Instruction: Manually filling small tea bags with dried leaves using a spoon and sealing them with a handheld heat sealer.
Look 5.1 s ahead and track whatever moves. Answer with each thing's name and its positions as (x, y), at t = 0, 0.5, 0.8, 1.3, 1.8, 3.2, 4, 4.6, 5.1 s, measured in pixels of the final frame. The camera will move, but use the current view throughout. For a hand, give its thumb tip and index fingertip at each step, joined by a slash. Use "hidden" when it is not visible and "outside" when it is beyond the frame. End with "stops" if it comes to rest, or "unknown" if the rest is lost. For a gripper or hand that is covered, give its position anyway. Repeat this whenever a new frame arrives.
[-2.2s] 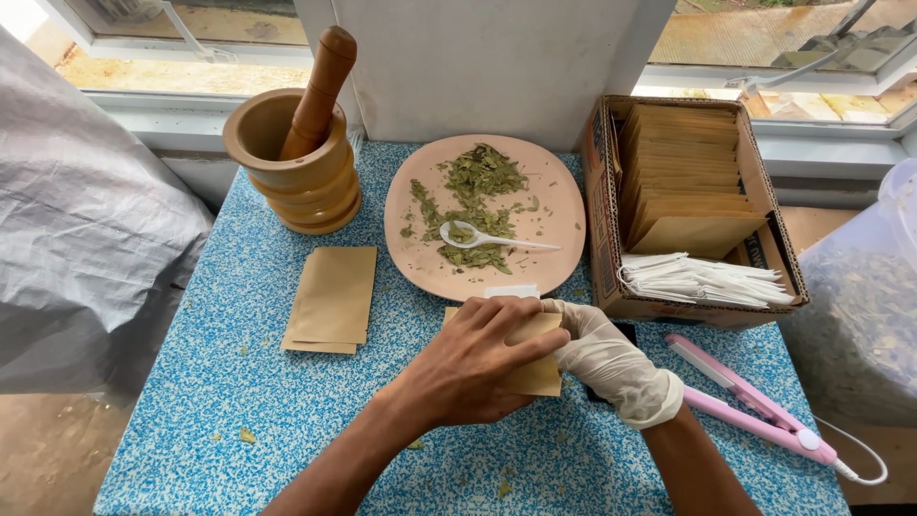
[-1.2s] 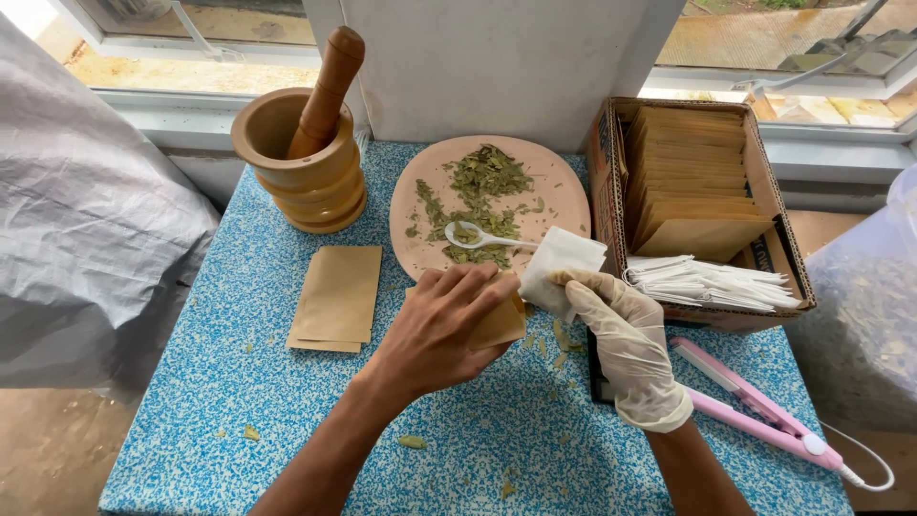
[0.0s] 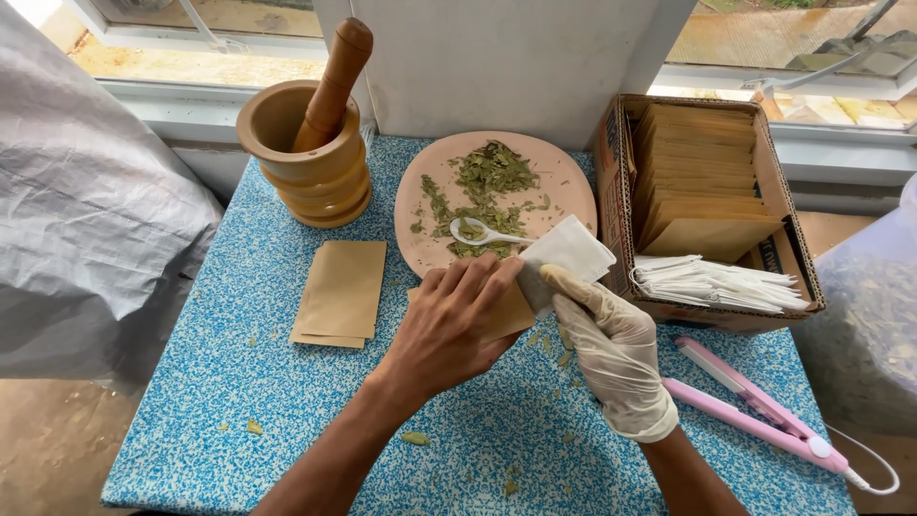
white filled tea bag: (562, 262) (573, 265) (577, 259) (567, 266) (573, 262) (549, 272) (539, 274) (545, 300) (537, 313)
left hand: (522, 324)/(522, 264) (530, 330)/(519, 263) (530, 330)/(516, 261) (533, 323)/(512, 257) (534, 330)/(515, 261) (527, 327)/(517, 262) (528, 327)/(518, 262) (503, 335)/(529, 268) (492, 334)/(523, 272)
right hand: (544, 301)/(543, 275) (553, 310)/(560, 273) (555, 306)/(567, 262) (548, 312)/(551, 275) (548, 314)/(562, 276) (539, 316)/(540, 278) (539, 317)/(539, 284) (542, 309)/(535, 294) (520, 384)/(517, 285)

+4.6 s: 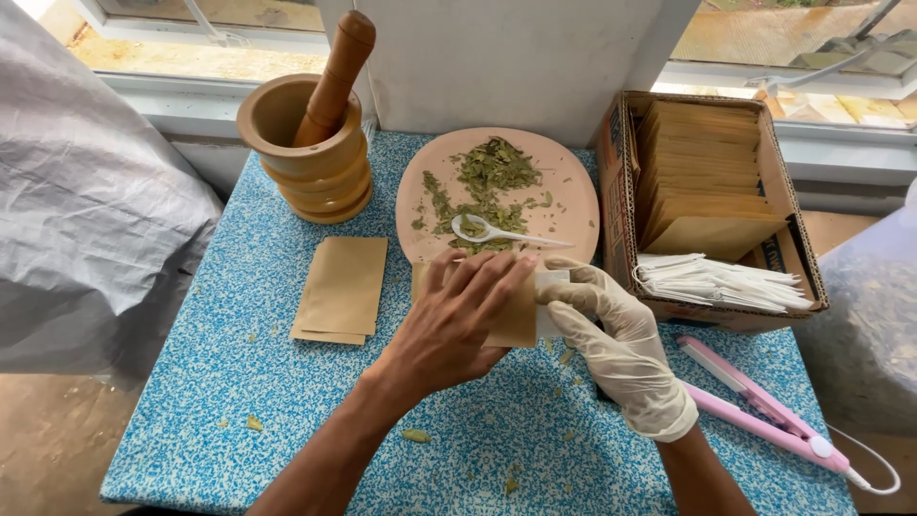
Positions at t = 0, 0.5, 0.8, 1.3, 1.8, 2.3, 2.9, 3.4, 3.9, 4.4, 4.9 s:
brown paper pouch: (479, 302) (473, 307) (468, 309) (480, 325) (488, 325) (497, 334) (492, 327) (487, 322) (488, 322) (483, 321) (469, 304)
white filled tea bag: (549, 298) (541, 311) (538, 319) (546, 340) hidden hidden hidden hidden hidden hidden hidden
left hand: (506, 332)/(532, 266) (494, 332)/(527, 269) (492, 358)/(525, 276) (504, 368)/(545, 296) (509, 372)/(551, 291) (522, 380)/(557, 310) (518, 369)/(553, 299) (520, 362)/(549, 293) (529, 374)/(554, 298) (519, 352)/(564, 297) (536, 328)/(528, 257)
right hand: (546, 307)/(538, 292) (523, 382)/(520, 283) (543, 397)/(516, 306) (534, 376)/(535, 311) (542, 371)/(541, 325) (553, 380)/(550, 347) (534, 385)/(546, 347) (527, 382)/(526, 334) (525, 372)/(527, 321) (524, 377)/(514, 311) (513, 313)/(523, 254)

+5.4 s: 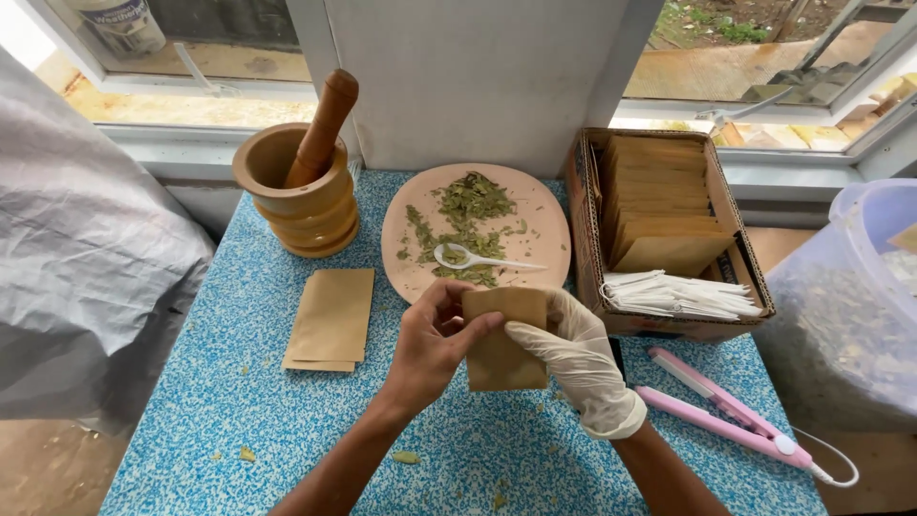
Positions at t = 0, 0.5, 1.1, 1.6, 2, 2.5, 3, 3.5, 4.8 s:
brown paper pouch: (506, 338) (504, 357) (507, 360) (512, 355) (510, 346) (499, 359) (507, 355) (513, 346) (508, 335)
left hand: (503, 322)/(486, 298) (503, 325)/(490, 309) (507, 328)/(497, 329) (501, 318)/(496, 328) (499, 317)/(495, 320) (502, 321)/(494, 321) (491, 309)/(495, 318) (503, 312)/(499, 322) (499, 320)/(497, 311)
right hand: (502, 325)/(518, 291) (501, 333)/(509, 320) (508, 335)/(519, 326) (514, 328)/(519, 319) (521, 319)/(525, 310) (515, 329)/(519, 324) (520, 324)/(525, 319) (529, 316)/(534, 307) (527, 317)/(537, 305)

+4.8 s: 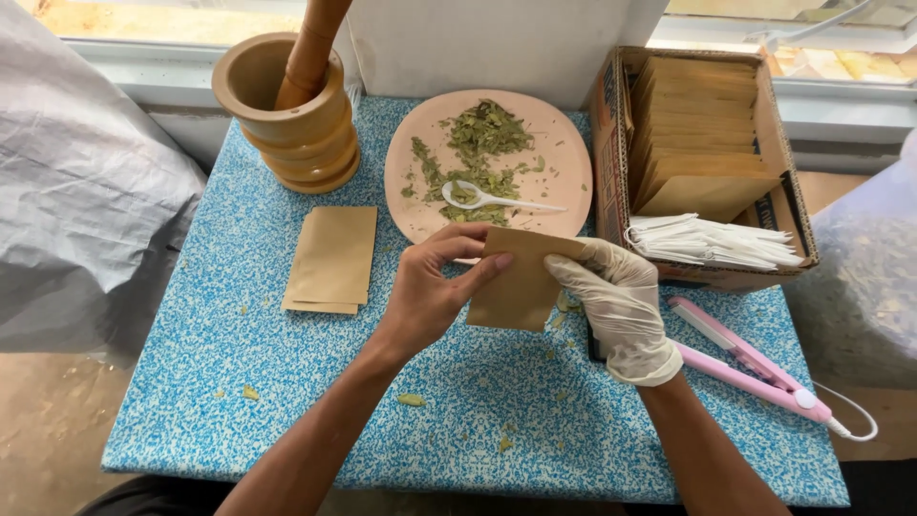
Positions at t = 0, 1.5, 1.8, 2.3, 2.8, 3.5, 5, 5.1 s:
brown paper pouch: (520, 280) (511, 266) (507, 269) (500, 271) (515, 287) stops
pink handheld heat sealer: (742, 363) (717, 342) (665, 274) (563, 247) (568, 263) stops
left hand: (512, 263)/(509, 254) (496, 250)/(498, 239) (493, 251)/(494, 237) (490, 250)/(492, 233) (504, 267)/(509, 252) (508, 266)/(514, 252) stops
right hand: (541, 261)/(551, 248) (704, 377)/(674, 315) (635, 276)/(603, 221) (541, 276)/(548, 221) (548, 288)/(561, 231) (543, 279)/(555, 239) stops

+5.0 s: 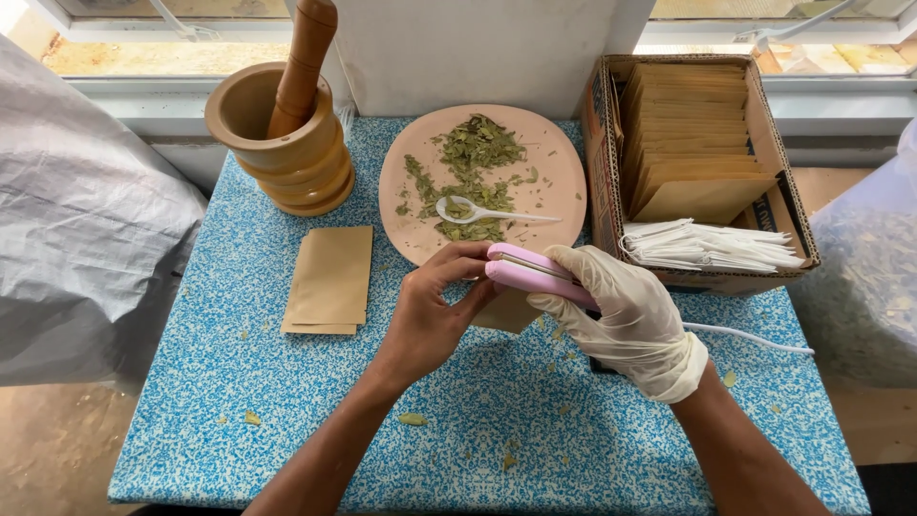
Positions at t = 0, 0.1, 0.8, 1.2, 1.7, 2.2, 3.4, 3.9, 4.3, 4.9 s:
brown paper pouch: (510, 304) (510, 304) (513, 307) (512, 306) (511, 306) (511, 302) (505, 306) (505, 293) (512, 285) (508, 296)
pink handheld heat sealer: (556, 281) (556, 281) (560, 282) (559, 282) (558, 282) (557, 283) (553, 287) (565, 277) (577, 266) (565, 277)
left hand: (499, 281)/(507, 264) (499, 282)/(507, 263) (504, 285)/(510, 267) (502, 285)/(509, 269) (500, 283)/(509, 267) (500, 283)/(507, 269) (514, 307)/(519, 282) stops
right hand: (538, 291)/(548, 253) (539, 291)/(548, 255) (542, 290)/(547, 259) (541, 291)/(546, 259) (541, 292)/(546, 261) (537, 291)/(542, 261) (536, 292)/(542, 262) (537, 285)/(548, 252) (553, 271)/(558, 244) (541, 286)/(548, 251)

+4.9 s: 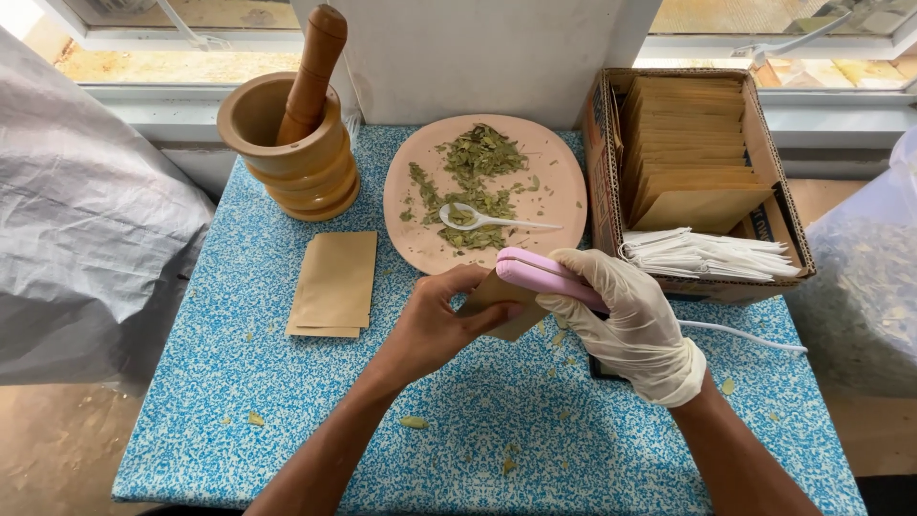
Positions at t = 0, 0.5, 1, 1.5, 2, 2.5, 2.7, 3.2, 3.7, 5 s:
left hand: (513, 310)/(517, 291) (519, 305)/(523, 292) (516, 296)/(517, 294) (515, 294)/(518, 294) (512, 290)/(515, 284) (503, 284)/(504, 276) (501, 284)/(498, 279) (498, 281)/(503, 280) (502, 287)/(501, 284) (509, 293)/(500, 296)
right hand: (541, 290)/(548, 257) (535, 292)/(547, 258) (542, 292)/(553, 257) (543, 291)/(553, 257) (539, 291)/(552, 257) (544, 290)/(553, 254) (543, 289)/(553, 254) (543, 289)/(552, 255) (545, 290)/(558, 254) (555, 285)/(566, 250)

